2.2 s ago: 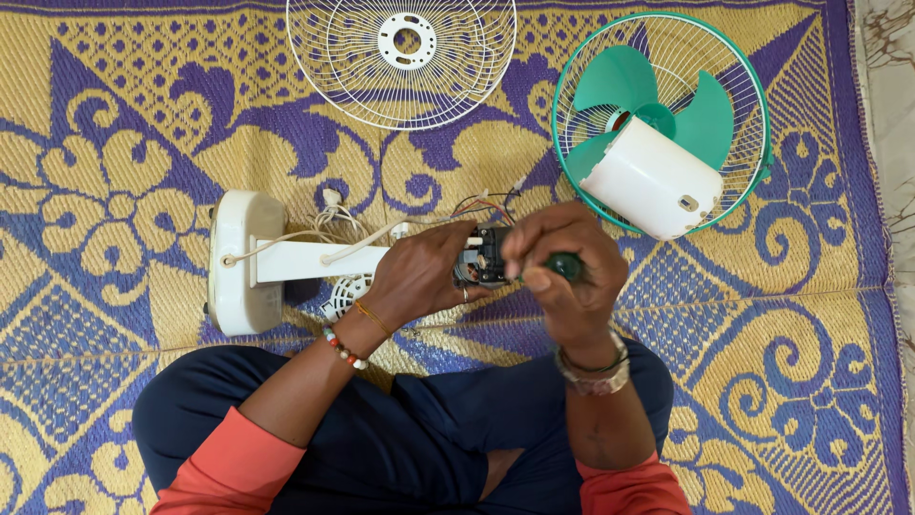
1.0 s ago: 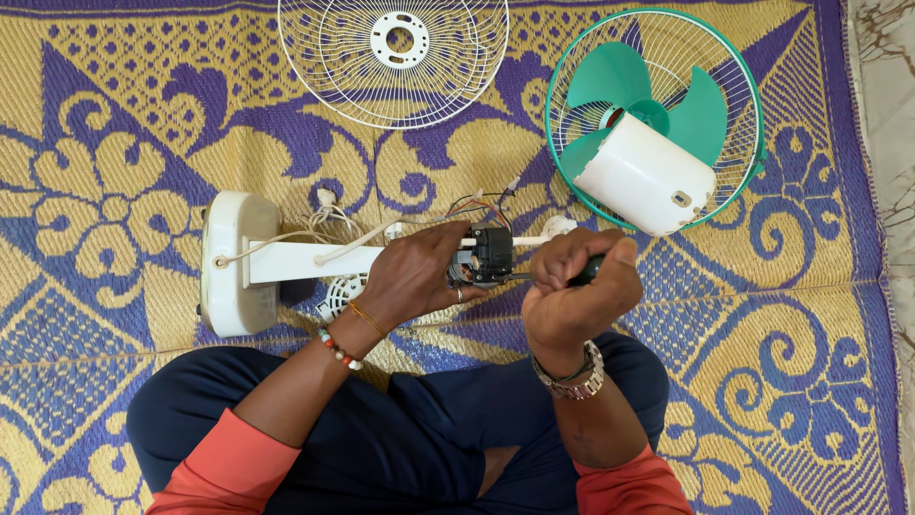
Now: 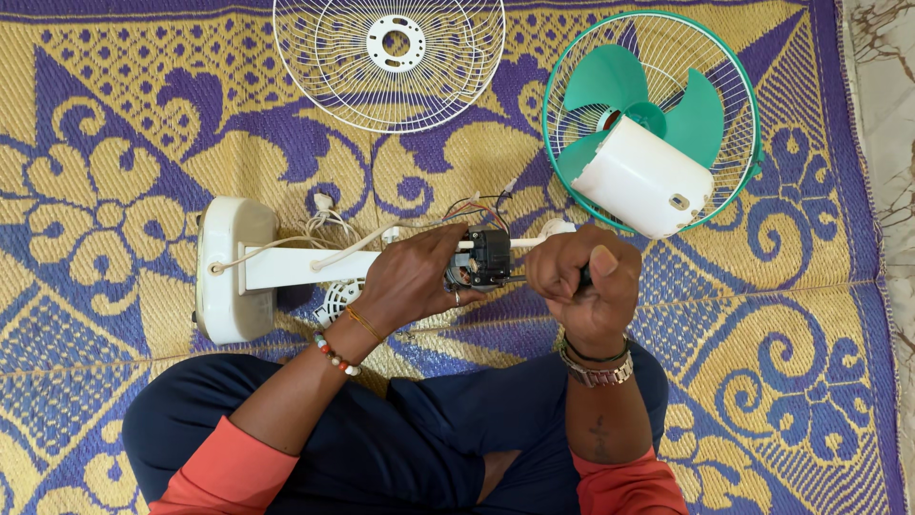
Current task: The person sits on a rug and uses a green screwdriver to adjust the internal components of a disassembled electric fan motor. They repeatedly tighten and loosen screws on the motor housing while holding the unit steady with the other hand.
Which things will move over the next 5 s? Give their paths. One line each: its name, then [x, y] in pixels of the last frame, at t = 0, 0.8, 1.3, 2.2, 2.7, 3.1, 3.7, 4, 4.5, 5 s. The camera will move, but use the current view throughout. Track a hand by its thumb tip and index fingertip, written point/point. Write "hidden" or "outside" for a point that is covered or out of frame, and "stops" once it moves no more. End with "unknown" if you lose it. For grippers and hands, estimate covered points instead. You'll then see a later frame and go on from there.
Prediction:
green-handled screwdriver: [560, 278] [557, 280] [556, 281] [555, 277] [524, 293] [544, 266] [570, 291] [570, 292] [584, 291] [608, 274]
left hand: [480, 305]/[462, 225] [480, 303]/[462, 223] [480, 303]/[462, 223] [483, 301]/[464, 223] [482, 297]/[460, 221] [480, 303]/[462, 225] [484, 298]/[470, 226] [482, 297]/[470, 226] [474, 281]/[469, 229] [460, 250]/[461, 244]
right hand: [610, 256]/[574, 287] [603, 258]/[567, 289] [600, 259]/[566, 292] [607, 247]/[565, 278] [560, 272]/[528, 283] [569, 243]/[560, 277] [700, 314]/[662, 339] [693, 328]/[662, 342] [715, 288]/[677, 303] [673, 256]/[712, 242]

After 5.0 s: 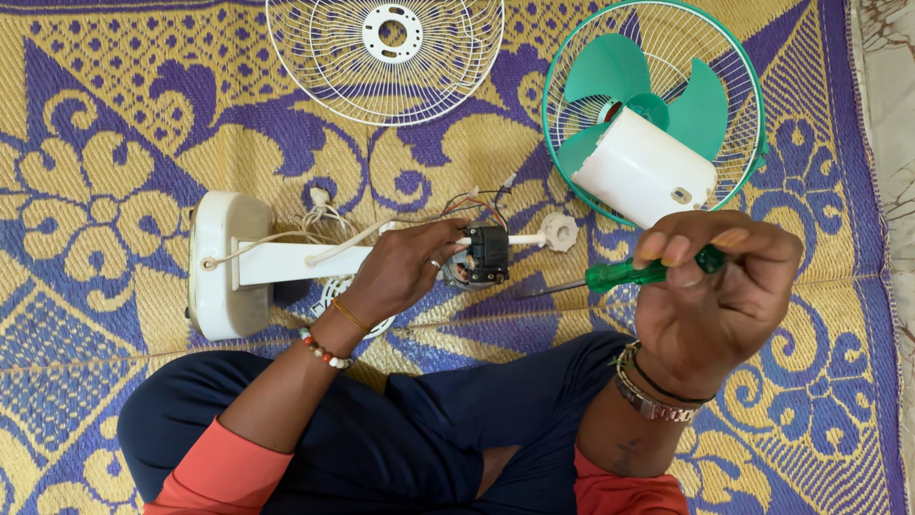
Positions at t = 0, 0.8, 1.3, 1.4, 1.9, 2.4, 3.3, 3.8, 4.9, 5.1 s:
green-handled screwdriver: [612, 276] [540, 270] [537, 271] [531, 275] [529, 285] [532, 290] [542, 283] stops
right hand: [681, 259]/[723, 244] [564, 279]/[576, 272] [551, 272]/[568, 285] [542, 281]/[560, 297] [530, 297]/[553, 319] [537, 323]/[562, 335] [629, 294]/[570, 286] [613, 274]/[593, 309] [595, 276]/[584, 316] [596, 273]/[582, 312]

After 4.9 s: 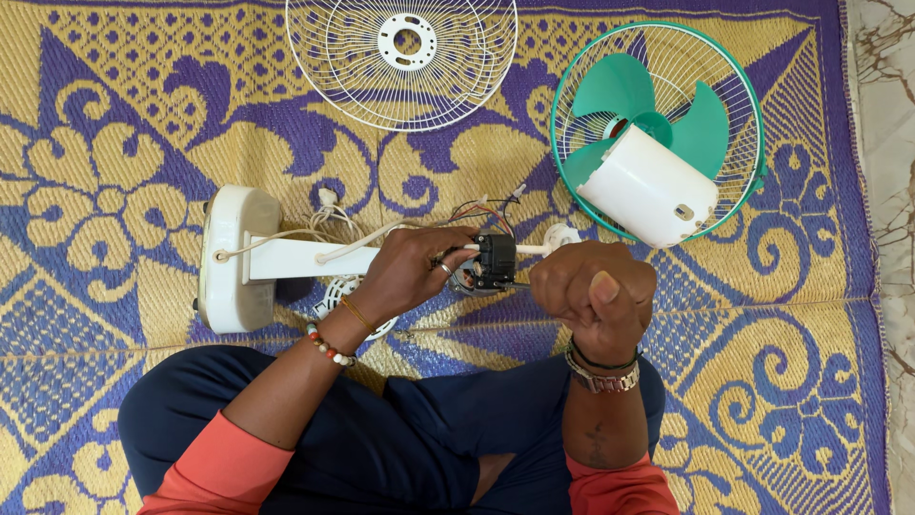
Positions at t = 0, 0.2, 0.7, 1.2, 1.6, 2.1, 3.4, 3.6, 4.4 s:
green-handled screwdriver: [549, 286] [548, 287] [548, 286] [540, 304] [538, 292] hidden [465, 324] stops
white fan stand with motor: [350, 259] [351, 260] [349, 258] [349, 259] [346, 261] [346, 270] [346, 240] [344, 240] [350, 248]
left hand: [473, 259]/[472, 247] [473, 257]/[472, 246] [471, 255]/[470, 244] [471, 258]/[469, 246] [471, 259]/[473, 241] [465, 260]/[463, 245] [426, 241]/[419, 233] [427, 246]/[421, 232] [424, 259]/[419, 236]
right hand: [607, 280]/[592, 320] [608, 277]/[590, 317] [616, 254]/[582, 300] [652, 296]/[584, 310] [651, 253]/[596, 279] [444, 370]/[447, 365] [465, 323]/[513, 278] [466, 318]/[515, 269] [475, 304]/[517, 257]

